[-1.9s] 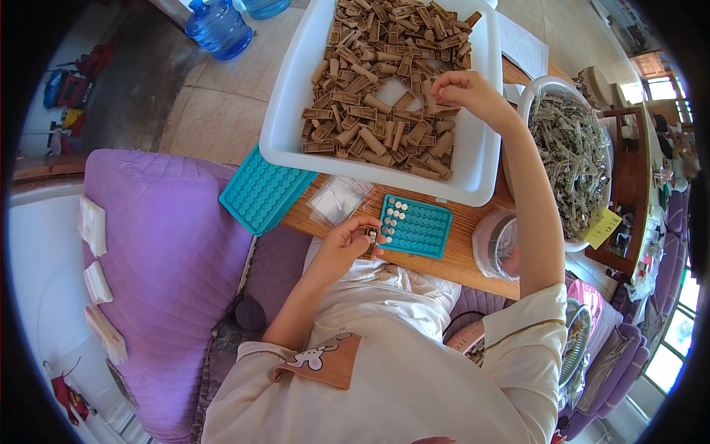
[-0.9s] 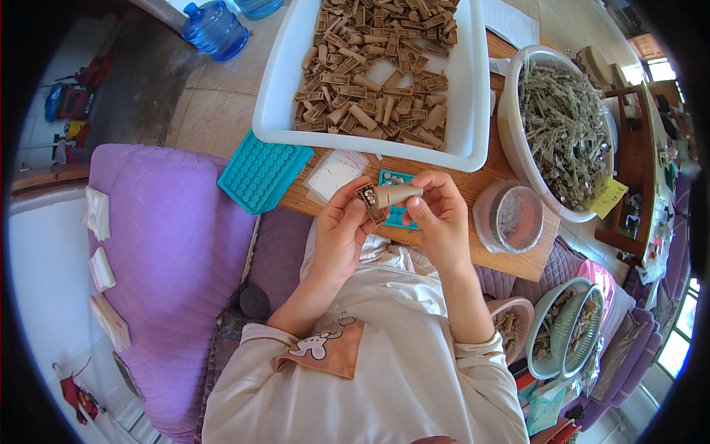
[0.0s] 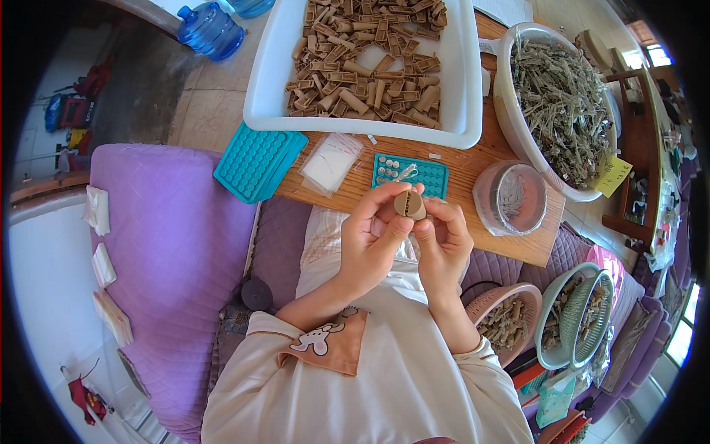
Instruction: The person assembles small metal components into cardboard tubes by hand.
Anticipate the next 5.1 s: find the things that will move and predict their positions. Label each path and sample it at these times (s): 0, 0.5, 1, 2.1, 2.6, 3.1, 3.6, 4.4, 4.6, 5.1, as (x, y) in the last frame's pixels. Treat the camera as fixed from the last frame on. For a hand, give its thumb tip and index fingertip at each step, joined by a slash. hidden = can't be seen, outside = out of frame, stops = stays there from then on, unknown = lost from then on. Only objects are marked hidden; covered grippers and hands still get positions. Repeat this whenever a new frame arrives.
brown tube half with LED light string: (403, 204) (426, 217) (428, 199) (434, 221) (384, 201) (406, 202) (411, 206) (410, 214) (412, 215) (416, 214)
brown tube half: (415, 205) (432, 224) (435, 206) (433, 229) (387, 206) (410, 202) (413, 208) (413, 214) (415, 215) (420, 214)
small white plastic tab: hidden hidden hidden hidden hidden hidden (483, 198) (428, 196) stops
left hand: (408, 222)/(404, 185) (444, 234)/(430, 195) (426, 210)/(434, 178) (447, 242)/(444, 210) (363, 198)/(404, 180) (392, 196)/(404, 178) (391, 191)/(418, 191) (393, 195)/(420, 199) (397, 196)/(424, 198) (407, 194)/(429, 192)
right hand: (413, 221)/(422, 205) (413, 226)/(430, 215) (432, 223)/(451, 207) (409, 235)/(417, 222) (514, 196)/(514, 189) (518, 191)/(515, 186) (489, 201)/(488, 195) (438, 206)/(439, 196) stops

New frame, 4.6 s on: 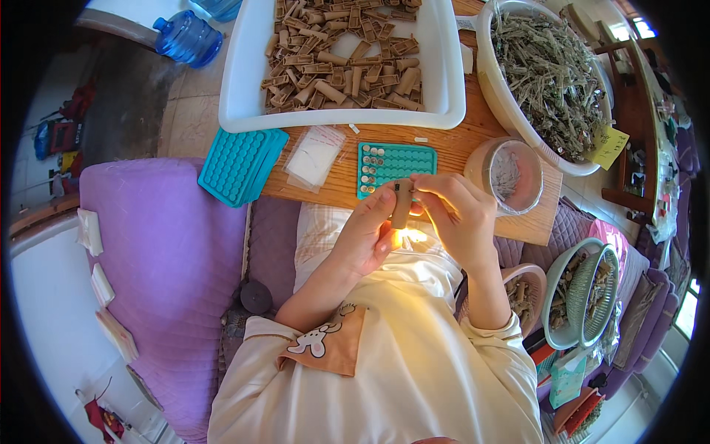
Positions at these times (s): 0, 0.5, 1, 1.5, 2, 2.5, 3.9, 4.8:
brown tube half with LED light string: (399, 203) (404, 202) (406, 206) (406, 203) (397, 194) (417, 207) hidden hidden
brown tube half: (403, 203) (407, 202) (409, 206) (410, 203) (405, 194) (422, 208) hidden hidden
left hand: (381, 185)/(411, 184) (391, 182)/(416, 177) (400, 191)/(418, 183) (401, 187)/(415, 178) (411, 208)/(406, 183) (418, 222)/(404, 195) (387, 82)/(392, 72) (404, 86)/(410, 74)
right hand: (423, 193)/(422, 184) (424, 192)/(427, 184) (423, 192)/(426, 188) (425, 192)/(427, 187) (412, 214)/(424, 174) (424, 219)/(422, 190) (557, 256)/(554, 252) (552, 85)/(558, 79)

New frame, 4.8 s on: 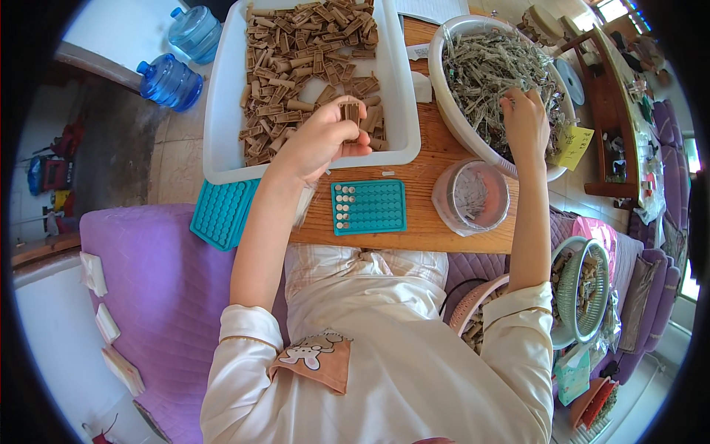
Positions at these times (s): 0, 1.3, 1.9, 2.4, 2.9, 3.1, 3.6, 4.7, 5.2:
brown tube half: (351, 114) (377, 247) (372, 256) (367, 251) (367, 233) (365, 235) (355, 235) (353, 232) (326, 228)
small circuit board with LED wire bundle: hidden (394, 246) (402, 255) (398, 250) (378, 239) (373, 238) (361, 237) (356, 234) (329, 232)
left hand: (360, 130)/(364, 119) (401, 257)/(387, 236) (394, 270)/(386, 247) (398, 268)/(389, 241) (352, 242)/(371, 214) (360, 251)/(370, 212) (350, 241)/(358, 205) (355, 238)/(355, 216) (317, 223)/(322, 207)
right hand: (507, 99)/(513, 91) (408, 254)/(396, 224) (402, 267)/(402, 250) (399, 264)/(407, 248) (386, 247)/(394, 238) (378, 249)/(383, 240) (378, 253)/(373, 242) (362, 237)/(356, 211) (363, 187)/(359, 174)

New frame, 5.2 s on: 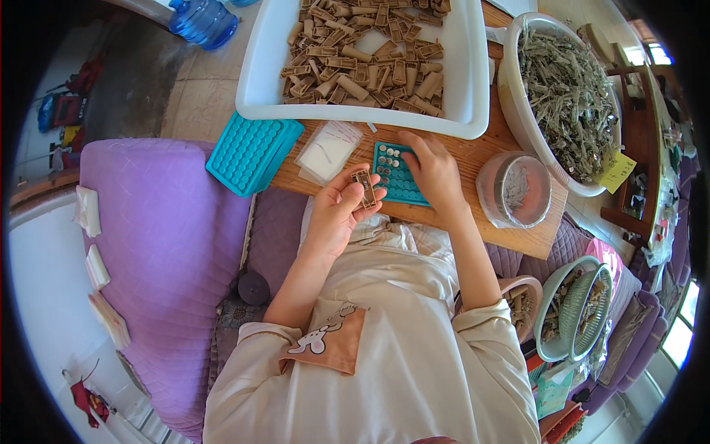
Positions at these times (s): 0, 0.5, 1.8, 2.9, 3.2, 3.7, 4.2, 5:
brown tube half: (364, 189) (368, 197) (377, 208) (366, 197) (370, 198) (386, 199) (392, 202) (400, 221)
small circuit board with LED wire bundle: (366, 194) (369, 200) hidden (367, 192) (370, 191) (385, 195) hidden hidden
silver button battery: (403, 154) (381, 181) (376, 197) (366, 186) (370, 187) (384, 191) hidden hidden
silver button battery: (396, 153) (396, 153) (396, 153) (388, 150) (387, 170) (389, 196) hidden hidden
left hand: (356, 182)/(362, 165) (366, 193)/(372, 175) (378, 204)/(386, 186) (363, 189)/(376, 180) (370, 193)/(379, 181) (385, 200)/(393, 183) (392, 204)/(401, 187) (400, 232)/(406, 218)
right hand: (409, 153)/(407, 139) (391, 182)/(393, 170) (386, 202)/(387, 196) (395, 153)/(395, 145) (396, 176)/(397, 169) (398, 198)/(402, 197) (407, 206)/(406, 203) (406, 226)/(407, 211)

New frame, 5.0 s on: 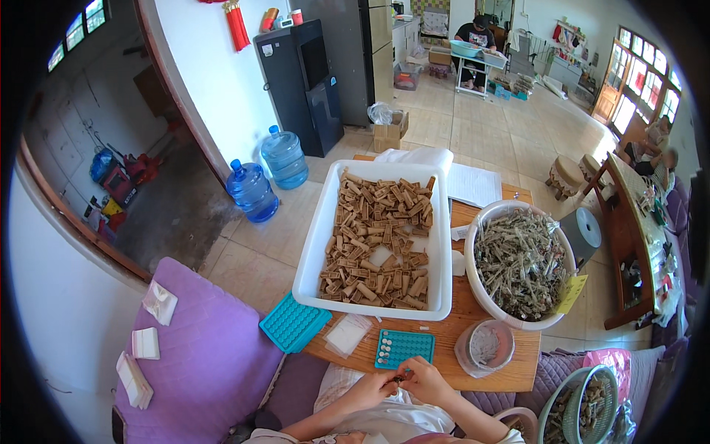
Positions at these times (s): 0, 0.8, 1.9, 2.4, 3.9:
brown tube half: (397, 379) (369, 369) (364, 348) (387, 340) (385, 348)
small circuit board with LED wire bundle: hidden hidden (364, 347) (385, 337) hidden
silver button battery: hidden hidden (364, 342) (384, 335) hidden
silver button battery: hidden hidden (361, 342) (383, 336) hidden
brown tube half: hidden hidden (416, 258) (414, 339) (389, 350)
left hand: (397, 386)/(402, 377) (370, 366)/(380, 361) (356, 341)/(367, 332) (378, 339)/(382, 323) (387, 350)/(395, 338)
right hand: (402, 381)/(402, 371) (378, 361)/(375, 350) (413, 269)/(421, 258) (412, 352)/(414, 334) (449, 359)/(446, 350)

